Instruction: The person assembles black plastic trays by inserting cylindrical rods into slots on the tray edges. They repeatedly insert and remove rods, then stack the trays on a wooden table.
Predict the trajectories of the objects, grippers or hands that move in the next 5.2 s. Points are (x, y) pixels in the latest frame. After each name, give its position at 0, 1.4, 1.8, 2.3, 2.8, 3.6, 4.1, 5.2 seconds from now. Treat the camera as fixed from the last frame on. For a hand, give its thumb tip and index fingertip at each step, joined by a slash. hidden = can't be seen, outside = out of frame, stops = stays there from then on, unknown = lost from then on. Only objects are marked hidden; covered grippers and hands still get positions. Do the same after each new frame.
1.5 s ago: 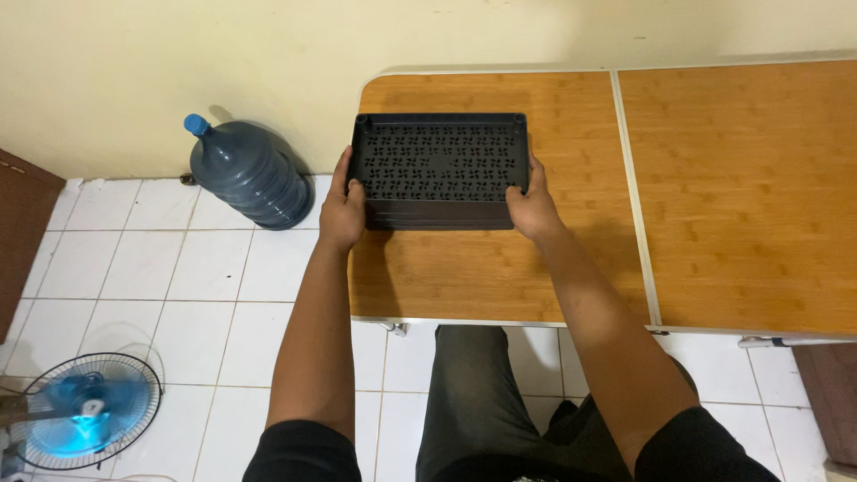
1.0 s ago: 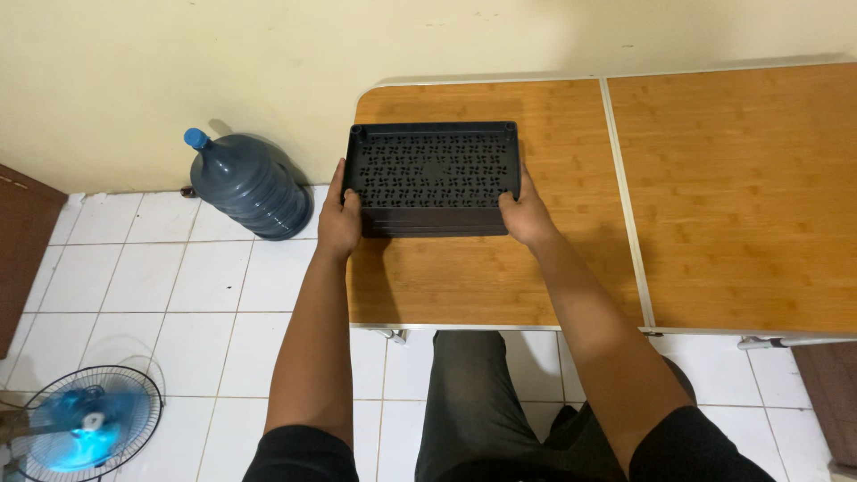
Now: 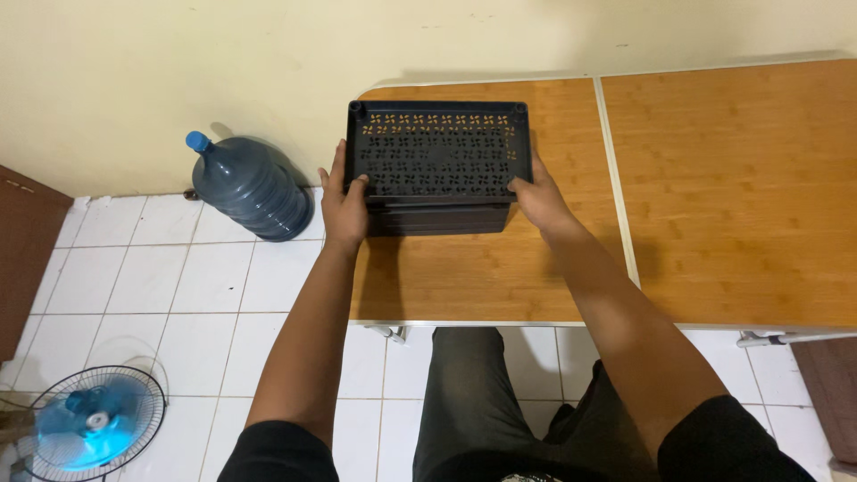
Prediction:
black perforated plastic tray: (438, 151) (621, 209) (611, 221) (606, 220) (606, 222) (602, 225) (605, 226) (606, 232)
left hand: (361, 180)/(342, 142) (550, 220)/(539, 186) (550, 231)/(539, 196) (554, 234)/(547, 223) (551, 230)/(539, 241) (543, 241)/(542, 230) (541, 232)/(537, 223) (529, 243)/(529, 234)
right hand: (512, 183)/(520, 137) (699, 251)/(713, 225) (685, 260)/(702, 231) (685, 246)/(706, 232) (687, 248)/(705, 229) (678, 254)/(697, 239) (689, 257)/(701, 247) (695, 224)/(713, 218)

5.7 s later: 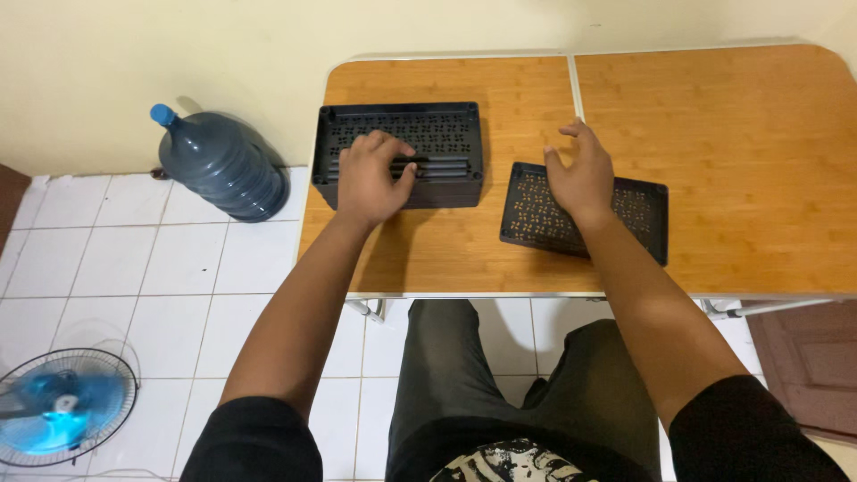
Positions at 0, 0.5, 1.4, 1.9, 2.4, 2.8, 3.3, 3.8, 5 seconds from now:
black cylindrical rod: (418, 158) (418, 158) (400, 149) (413, 134) (478, 119) (541, 134) (510, 158) (479, 172) (503, 169)
left hand: (411, 167)/(409, 155) (358, 183)/(340, 158) (355, 168)/(349, 161) (354, 116)/(353, 106) (487, 132)/(489, 117) (551, 176)/(555, 162) (523, 182)/(525, 171) (495, 194)/(496, 181) (510, 196)/(513, 185)
right hand: (549, 149)/(565, 130) (466, 162)/(468, 146) (457, 165)/(458, 147) (462, 158)/(465, 146) (511, 162)/(512, 148) (551, 195)/(555, 180) (527, 227)/(528, 202) (514, 230)/(513, 209) (509, 225)/(509, 217)

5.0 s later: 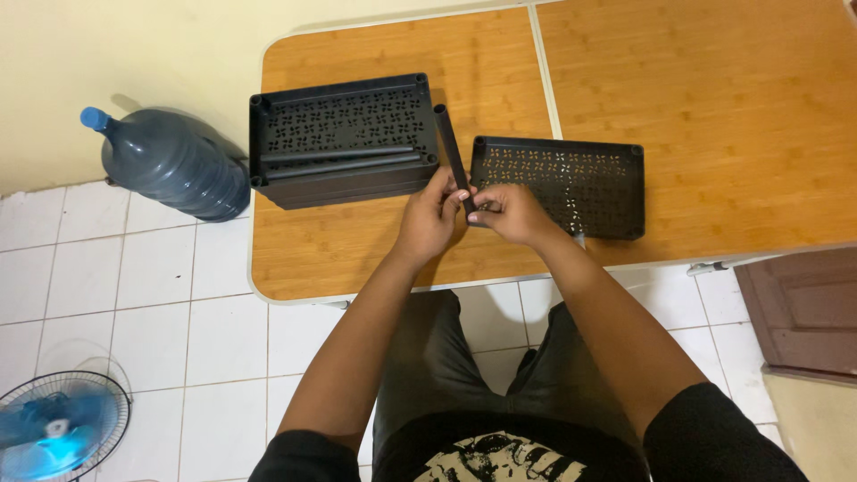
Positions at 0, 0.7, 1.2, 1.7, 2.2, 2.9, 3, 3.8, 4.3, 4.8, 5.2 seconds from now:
black cylindrical rod: (455, 159) (457, 155) (462, 153) (475, 172) stops
left hand: (463, 191)/(464, 179) (462, 189)/(463, 175) (464, 188)/(467, 174) (465, 201)/(471, 182) (474, 208)/(465, 185) (481, 204)/(472, 193) (480, 205)/(473, 192) (477, 204)/(476, 186) (483, 200)/(472, 185) (484, 202)/(482, 184) (482, 204)/(482, 189)

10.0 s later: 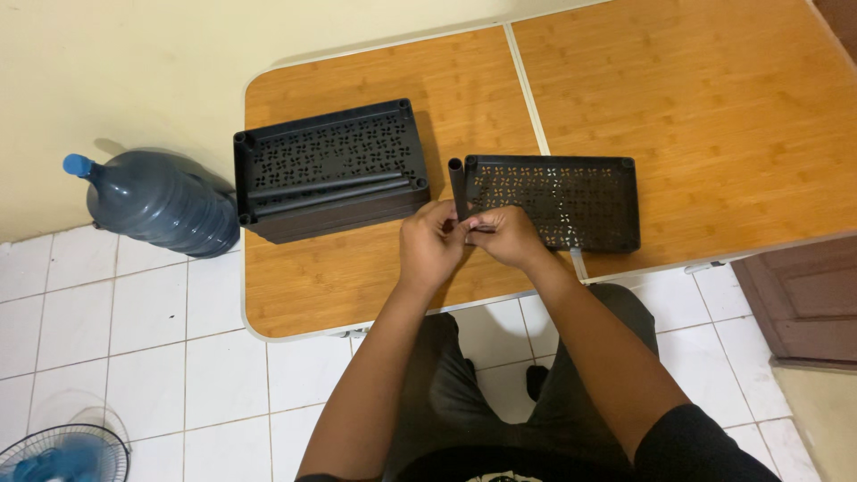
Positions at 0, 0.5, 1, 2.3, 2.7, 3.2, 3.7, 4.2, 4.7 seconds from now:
left hand: (471, 221)/(463, 212) (472, 220)/(468, 208) (467, 220)/(469, 206) (471, 216)/(469, 200) (479, 218)/(453, 219) (476, 217)/(459, 214) (473, 220)/(466, 216) (478, 224)/(450, 229) (475, 214)/(455, 224)

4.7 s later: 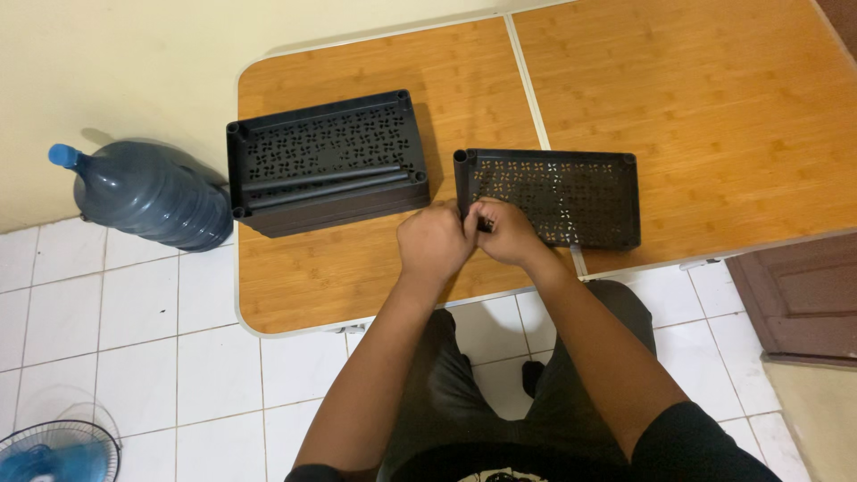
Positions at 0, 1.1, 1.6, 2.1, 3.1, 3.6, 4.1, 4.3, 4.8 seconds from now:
black perforated plastic tray: (552, 198) (554, 198) (555, 198) (559, 204) (561, 195) (558, 174) (534, 182) (529, 192) (518, 184)
black cylindrical rod: (463, 190) (464, 191) (465, 190) (468, 187) (472, 194) (517, 215) (582, 233) (609, 238) (611, 211)
left hand: (478, 209)/(457, 219) (481, 214)/(464, 216) (479, 218)/(461, 221) (484, 219)/(460, 221) (489, 219)/(457, 229) (528, 229)/(500, 241) (543, 265)/(522, 251) (518, 263)/(501, 240) (496, 273)/(497, 246)
right hand: (467, 227)/(469, 221) (466, 229)/(472, 226) (464, 229)/(473, 229) (469, 234)/(473, 226) (578, 241)/(581, 238) (493, 280)/(513, 224) (541, 255)/(552, 255) (557, 260)/(557, 239) (561, 239)/(563, 217)

